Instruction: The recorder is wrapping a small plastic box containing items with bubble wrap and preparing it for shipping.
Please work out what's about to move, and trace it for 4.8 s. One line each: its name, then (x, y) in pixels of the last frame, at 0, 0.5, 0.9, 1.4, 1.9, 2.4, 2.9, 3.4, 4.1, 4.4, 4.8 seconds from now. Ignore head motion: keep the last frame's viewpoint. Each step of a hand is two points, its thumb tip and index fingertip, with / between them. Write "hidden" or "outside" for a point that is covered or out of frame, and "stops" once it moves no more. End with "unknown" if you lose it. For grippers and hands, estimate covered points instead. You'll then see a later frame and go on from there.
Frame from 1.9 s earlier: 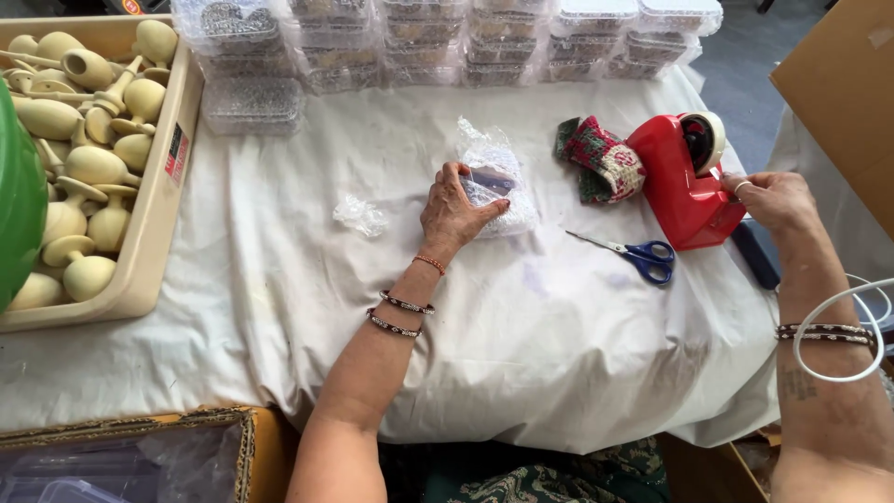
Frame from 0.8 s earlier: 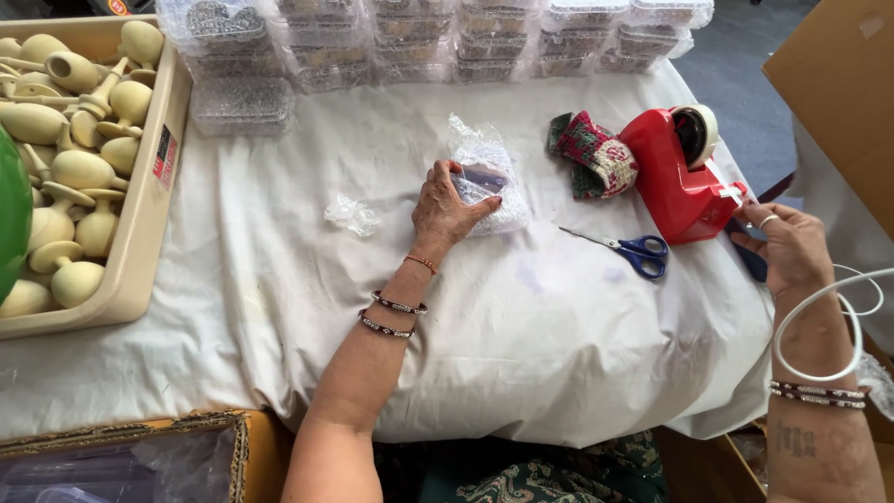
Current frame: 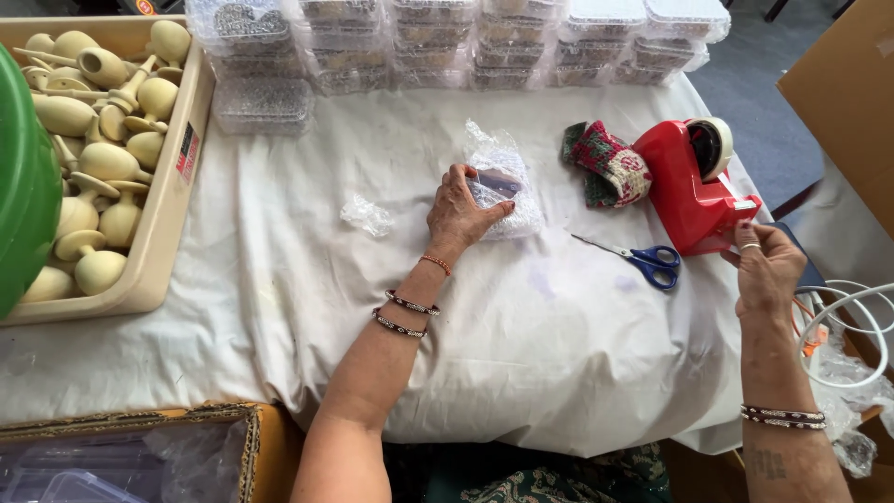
strip of clear tape: (743, 217) (553, 217) (513, 205) (510, 207) (513, 204) (518, 202) (521, 202) (530, 202) (524, 203) stops
right hand: (745, 221)/(737, 229) (564, 213)/(560, 213) (519, 203)/(529, 215) (516, 206)/(534, 214) (517, 206)/(536, 214) (526, 203)/(536, 209) (531, 202)/(535, 207) (550, 202)/(549, 205) (538, 211)/(536, 210) stops

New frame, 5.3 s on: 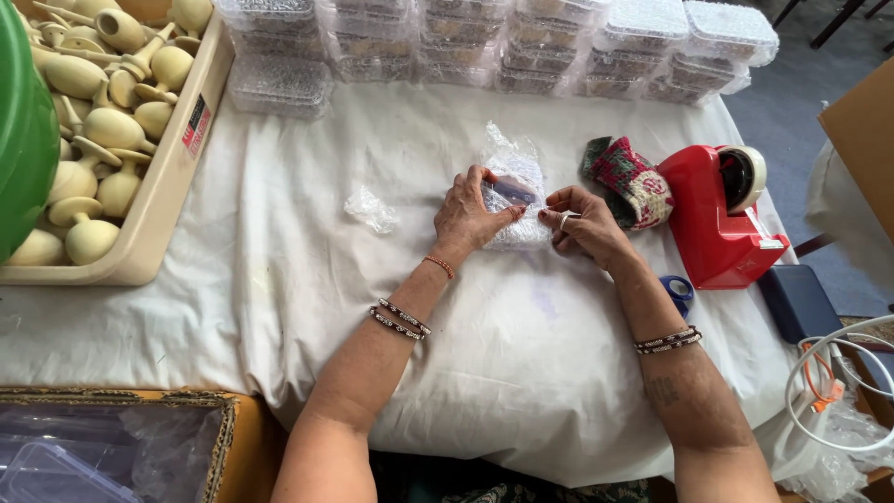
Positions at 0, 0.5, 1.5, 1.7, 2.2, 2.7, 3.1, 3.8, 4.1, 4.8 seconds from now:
small bubble-wrapped plastic box: (513, 200) (511, 200) (512, 200) (514, 198) (516, 196) (517, 196) (516, 212) (513, 233) stops
left hand: (525, 212)/(492, 182) (523, 213)/(491, 183) (515, 216)/(490, 182) (517, 215)/(480, 168) (516, 193)/(470, 171) (492, 164)/(457, 131) (498, 174)/(482, 197) (506, 188)/(486, 189) (536, 223)/(539, 187) (536, 225)/(542, 197)
right hand: (544, 212)/(549, 205) (543, 212)/(548, 205) (545, 211)/(547, 207) (542, 215)/(551, 221) (574, 193)/(570, 178) (569, 193)/(573, 197) (566, 199)/(560, 178) (555, 204)/(557, 193) (554, 205)/(553, 194) (569, 220)/(549, 217)

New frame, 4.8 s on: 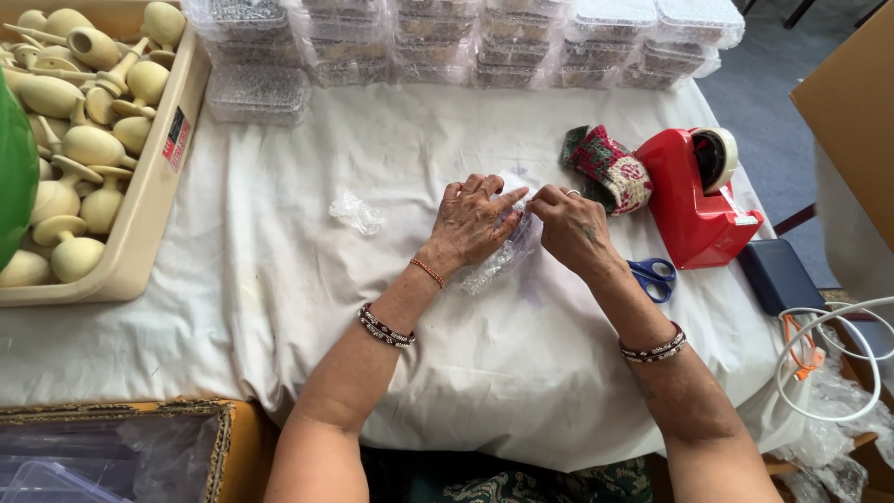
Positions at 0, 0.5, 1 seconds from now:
right hand: (550, 211)/(531, 210) (543, 218)/(531, 201) (760, 186)/(761, 185)

